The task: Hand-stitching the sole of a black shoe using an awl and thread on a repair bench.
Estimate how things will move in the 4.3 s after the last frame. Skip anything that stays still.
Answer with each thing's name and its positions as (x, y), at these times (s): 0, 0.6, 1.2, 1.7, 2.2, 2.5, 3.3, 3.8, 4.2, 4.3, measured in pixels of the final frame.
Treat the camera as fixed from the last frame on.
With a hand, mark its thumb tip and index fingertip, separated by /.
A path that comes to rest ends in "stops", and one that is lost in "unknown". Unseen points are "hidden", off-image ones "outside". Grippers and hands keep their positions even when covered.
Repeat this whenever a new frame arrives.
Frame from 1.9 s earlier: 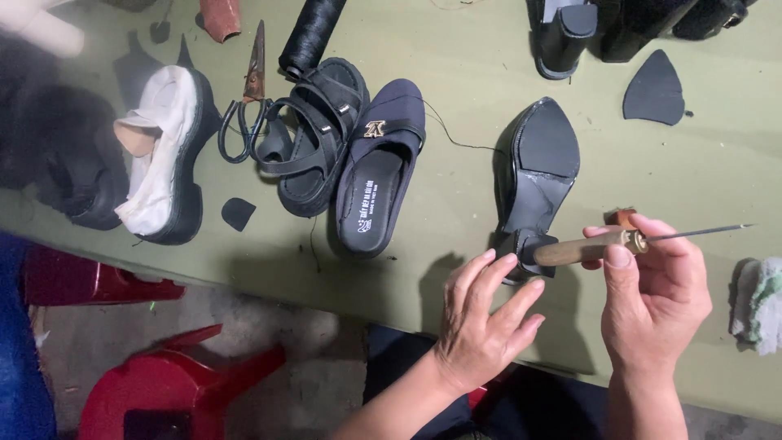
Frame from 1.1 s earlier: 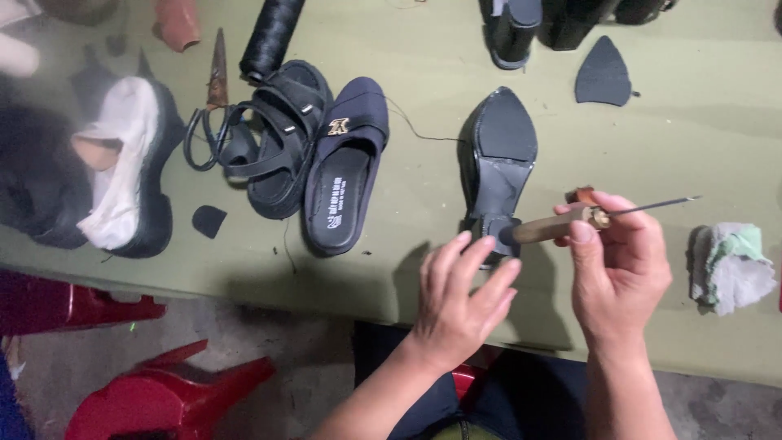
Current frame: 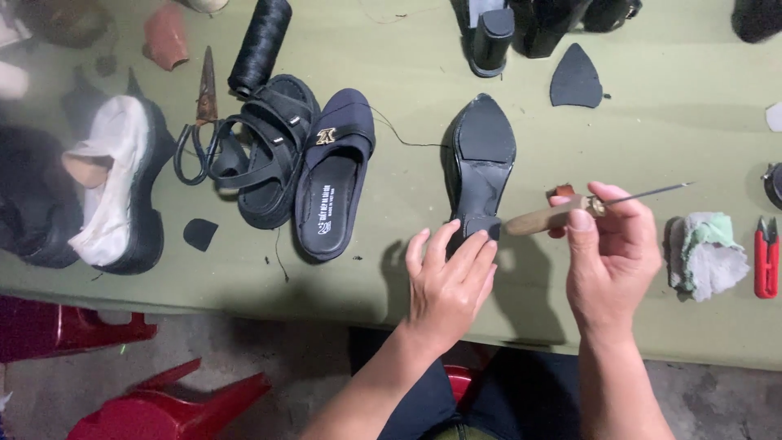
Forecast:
wooden-handled awl: (586, 207) (524, 203) (507, 191) (529, 187) (564, 194) (563, 190) (606, 207) (614, 210) stops
left hand: (487, 257)/(491, 245) (490, 272)/(485, 251) (482, 279)/(481, 253) (484, 282)/(483, 255) (484, 282)/(482, 251) (486, 284)/(484, 250) (469, 259)/(487, 236) (483, 253)/(486, 221) (488, 250)/(492, 224) (492, 248)/(491, 223)
right hand: (579, 211)/(595, 193) (517, 206)/(527, 182) (498, 198)/(508, 178) (516, 196)/(529, 170) (545, 207)/(567, 176) (543, 204)/(569, 168) (584, 220)/(605, 185) (593, 223)/(615, 190) stops

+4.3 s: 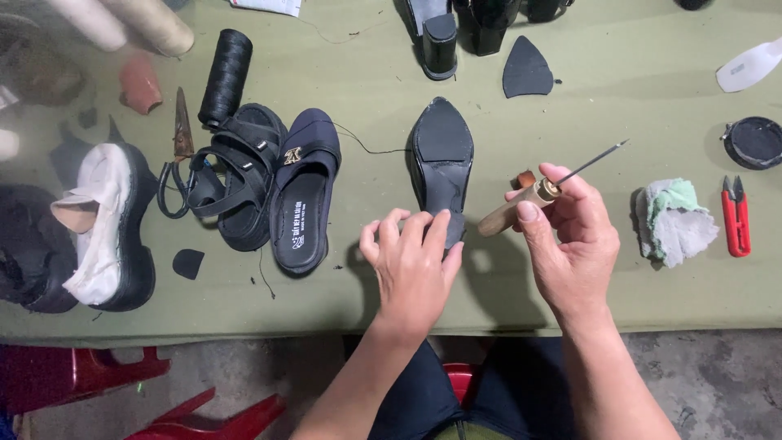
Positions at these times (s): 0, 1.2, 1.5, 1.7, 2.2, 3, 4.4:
wooden-handled awl: (545, 192) (503, 190) (495, 179) (456, 186) (476, 169) (511, 203) (504, 177)
left hand: (453, 242)/(444, 218) (447, 246)/(450, 234) (443, 245)/(447, 236) (445, 241)/(446, 240) (443, 243)/(441, 245) (437, 249)/(422, 221) (450, 248)/(437, 219)
right hand: (525, 207)/(543, 171) (484, 201)/(504, 162) (484, 189)/(495, 150) (447, 196)/(453, 164) (460, 186)/(480, 142) (485, 212)/(513, 181) (495, 189)/(508, 155)

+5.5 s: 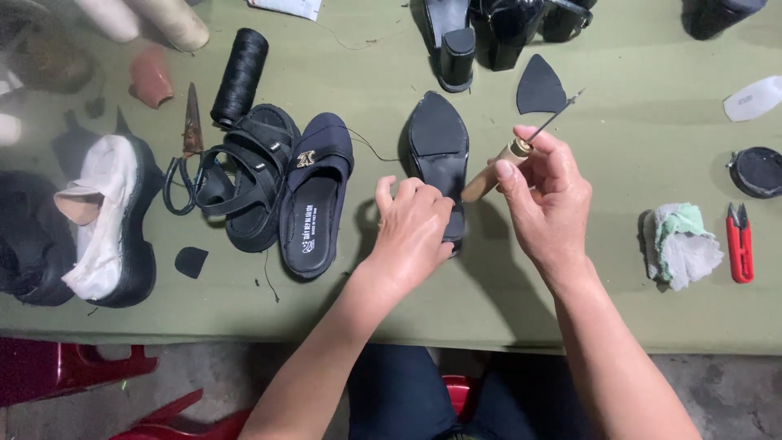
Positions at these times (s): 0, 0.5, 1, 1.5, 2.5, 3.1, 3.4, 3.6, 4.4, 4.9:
wooden-handled awl: (517, 149) (497, 155) (468, 175) (499, 182) (501, 89) (484, 92) (529, 94) (535, 118) (588, 127) (578, 132)
left hand: (445, 246)/(445, 207) (452, 247)/(442, 183) (440, 230)/(436, 211) (436, 230)/(432, 211) (437, 232)/(434, 212) (439, 237)/(433, 214) (437, 240)/(433, 215) (439, 236)/(435, 214) (436, 150)/(440, 128) (440, 134)/(443, 124)
right hand: (502, 165)/(521, 131) (478, 171)/(492, 137) (455, 187)/(467, 157) (483, 183)/(488, 172) (494, 100)/(506, 70) (471, 105)/(483, 77) (519, 104)/(534, 75) (522, 126)/(537, 101) (570, 134)/(590, 112) (562, 138)/(578, 117)

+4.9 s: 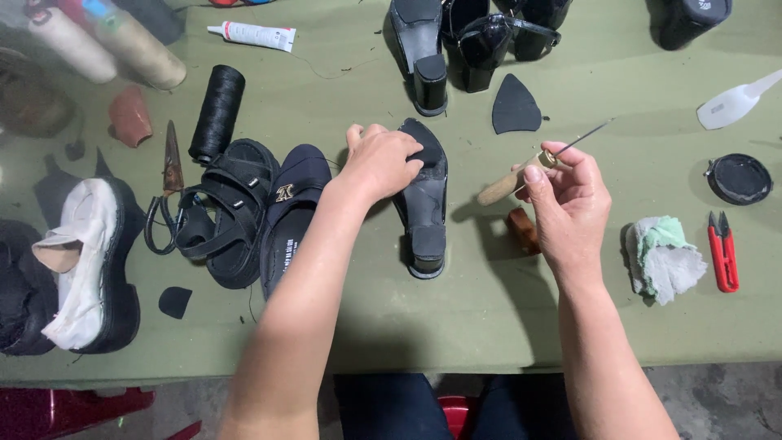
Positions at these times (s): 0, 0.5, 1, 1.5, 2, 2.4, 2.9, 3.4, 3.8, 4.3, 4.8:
wooden-handled awl: (545, 160) (554, 157) (549, 157) (516, 175) (529, 193) (522, 202) (517, 207) (453, 153) (418, 115) (421, 81) (416, 82)
black pointed block-heel shoe with new sole pads: (423, 196) (423, 196) (423, 195) (424, 198) (423, 200) (423, 202) (420, 206) (408, 210) (404, 201) (400, 194) (401, 193)
left hand: (414, 162)/(417, 151) (412, 167)/(416, 151) (415, 173)/(416, 152) (406, 167)/(416, 170) (411, 167)/(418, 133) (392, 158)/(407, 148) (403, 168)/(401, 145) (434, 290)/(425, 250) (433, 278)/(431, 257) (417, 265)/(425, 256) (418, 263)/(427, 257)
right hand: (529, 168)/(545, 145) (537, 164)/(554, 143) (531, 165)/(548, 144) (506, 184)/(520, 166) (515, 201)/(531, 181) (507, 212)/(523, 191) (501, 217)/(516, 190) (445, 164)/(455, 138) (410, 127)/(417, 103) (415, 90)/(422, 72) (410, 95)/(418, 68)

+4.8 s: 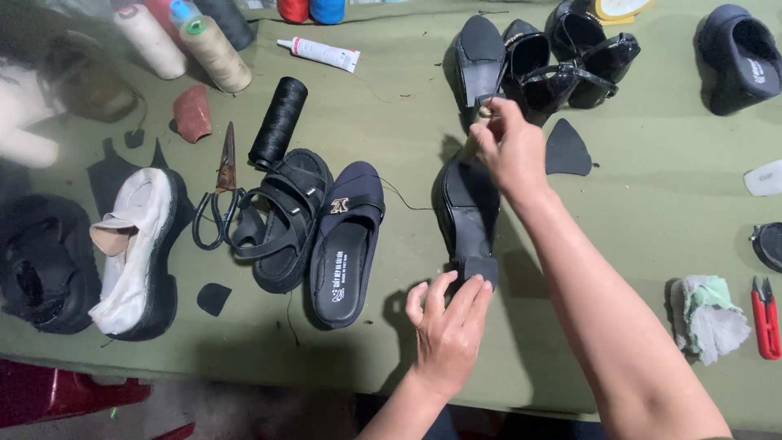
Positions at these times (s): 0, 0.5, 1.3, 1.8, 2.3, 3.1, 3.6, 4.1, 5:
wooden-handled awl: (484, 116) (514, 153) (472, 127) (500, 102) (515, 152) (479, 153) (460, 140) (501, 116) (543, 217)
left hand: (476, 292)/(487, 287) (478, 294)/(488, 287) (470, 301)/(482, 287) (471, 298)/(483, 286) (474, 301)/(487, 285) (469, 305)/(481, 291) (471, 309)/(483, 291) stops
right hand: (476, 128)/(487, 103) (505, 165)/(516, 146) (463, 132)/(473, 118) (490, 105)/(500, 91) (506, 159)/(514, 144) (472, 160)/(477, 140) (454, 150)/(458, 133) (496, 120)/(502, 108) (537, 226)/(544, 223)

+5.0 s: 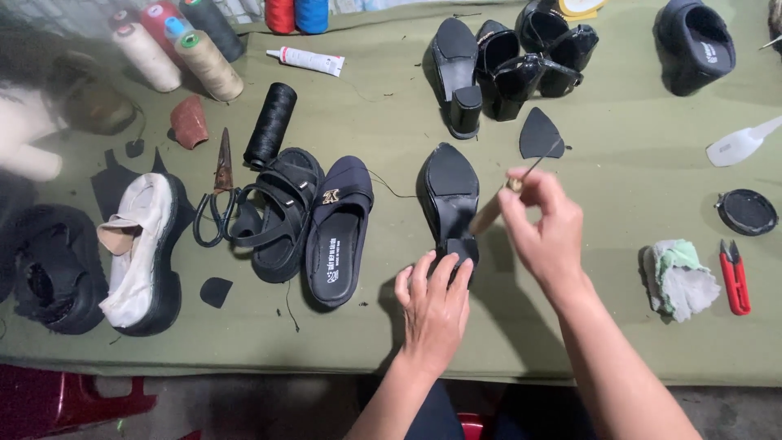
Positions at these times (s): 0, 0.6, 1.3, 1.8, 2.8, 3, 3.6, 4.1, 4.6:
wooden-handled awl: (513, 186) (483, 201) (516, 208) (502, 225) (495, 227) (546, 194) (484, 153) (449, 150) (439, 133)
left hand: (457, 281)/(468, 263) (458, 280)/(471, 262) (459, 292)/(470, 264) (444, 282)/(460, 240) (429, 276)/(440, 228) (430, 278)/(453, 243) (443, 275)/(459, 260) (444, 274)/(460, 259) (434, 283)/(456, 257)
right hand: (508, 195)/(514, 192) (472, 212)/(481, 192) (507, 218)/(516, 197) (493, 237)/(501, 209) (484, 241)/(492, 210) (531, 206)/(547, 177) (475, 166)/(484, 143) (443, 161)/(449, 138) (437, 144)/(440, 125)

